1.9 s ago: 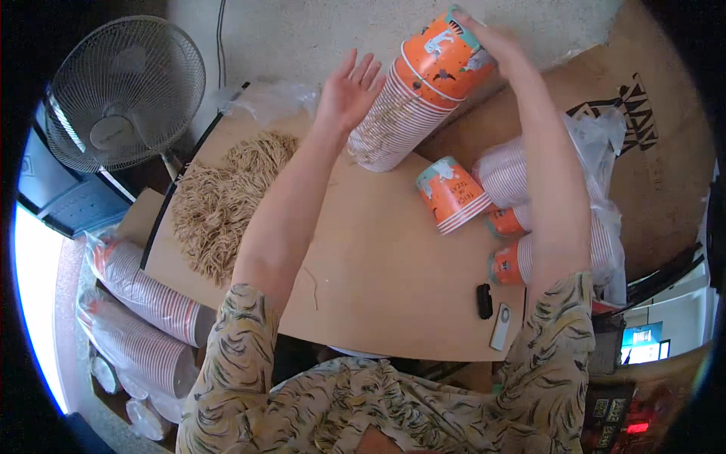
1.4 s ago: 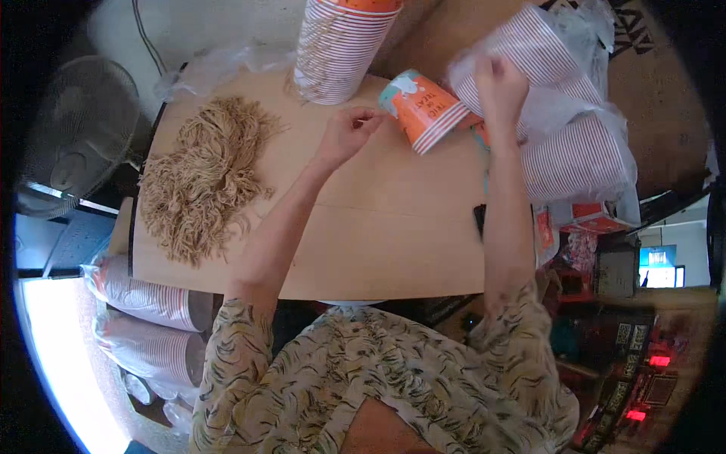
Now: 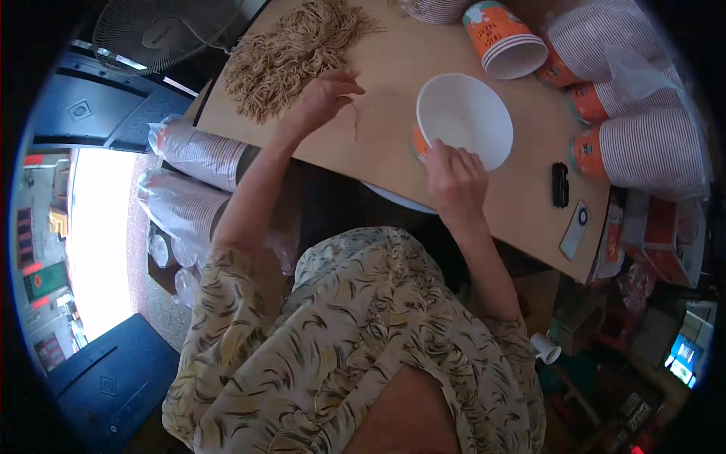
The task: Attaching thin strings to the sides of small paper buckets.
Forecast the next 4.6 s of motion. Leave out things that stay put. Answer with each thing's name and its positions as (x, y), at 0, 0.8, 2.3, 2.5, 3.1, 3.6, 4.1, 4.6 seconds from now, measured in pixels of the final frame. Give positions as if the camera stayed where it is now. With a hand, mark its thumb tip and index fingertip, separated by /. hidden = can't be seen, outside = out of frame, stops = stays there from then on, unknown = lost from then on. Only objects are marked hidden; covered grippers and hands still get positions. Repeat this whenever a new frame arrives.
orange Halloween paper bucket: (462, 123) (456, 132) (456, 132) (456, 132) (451, 164) (435, 168) (418, 161) (427, 162)
thin tan string: (356, 120) (416, 198) (459, 263) (463, 270) (463, 240) (461, 187) (405, 192) (407, 200)
left hand: (352, 101)/(362, 92) (415, 189)/(414, 188) (437, 217)/(446, 209) (430, 160)/(444, 153) (416, 173)/(427, 164) (397, 156)/(408, 150) (397, 148)/(406, 131) (389, 160)/(404, 148)
right hand: (436, 155)/(441, 144) (420, 208)/(421, 200) (466, 254)/(464, 250) (487, 253)/(486, 247) (504, 221)/(506, 216) (466, 186)/(471, 183) (403, 196)/(409, 194) (401, 209)/(407, 208)

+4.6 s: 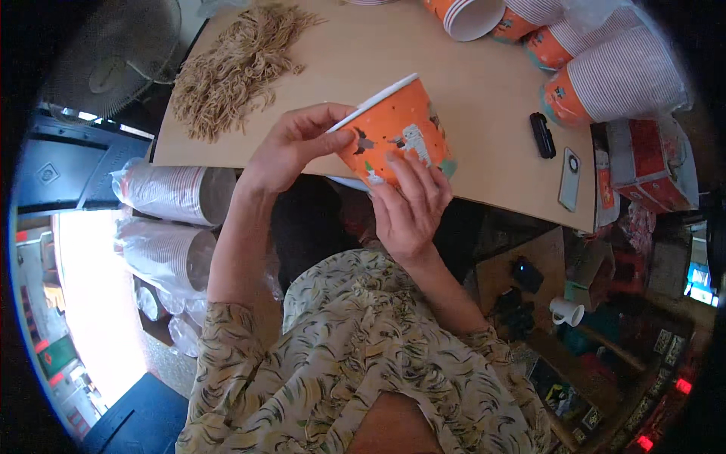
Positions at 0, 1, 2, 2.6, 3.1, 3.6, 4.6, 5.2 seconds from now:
orange Halloween paper bucket: (394, 131) (388, 122) (387, 135) (384, 138) (383, 140) (387, 139) (400, 136) (404, 111)
thin tan string: (381, 179) (389, 198) (403, 222) (410, 193) (399, 202) (411, 188) (430, 191) (415, 202)
left hand: (349, 135)/(363, 120) (340, 140)/(347, 111) (327, 139)/(339, 131) (332, 142)/(344, 129) (335, 138)/(346, 130) (335, 135)/(349, 132) (378, 153)/(381, 137) (386, 180)/(403, 168)
right hand: (376, 191)/(383, 186) (391, 202)/(398, 197) (415, 212)/(422, 208) (412, 190)/(416, 187) (414, 186)/(419, 183) (418, 186)/(421, 183) (437, 192)/(441, 187) (439, 172)/(440, 166)

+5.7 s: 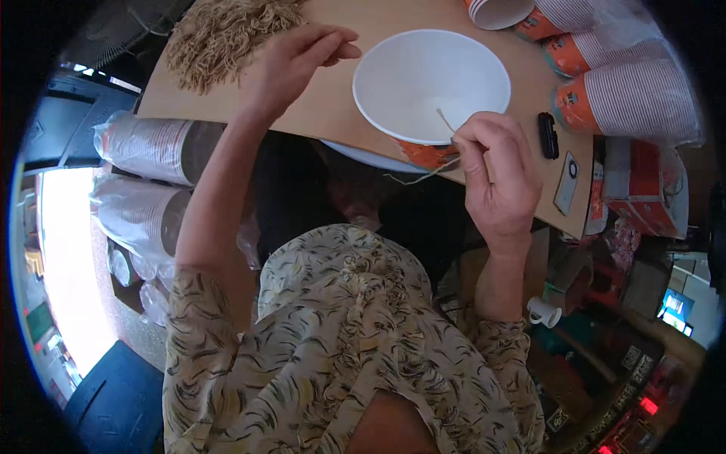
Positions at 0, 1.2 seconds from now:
thin tan string: (437, 170) (425, 162)
left hand: (335, 37)/(349, 40) (429, 54)/(435, 50)
right hand: (457, 137)/(466, 129) (433, 138)/(441, 126)

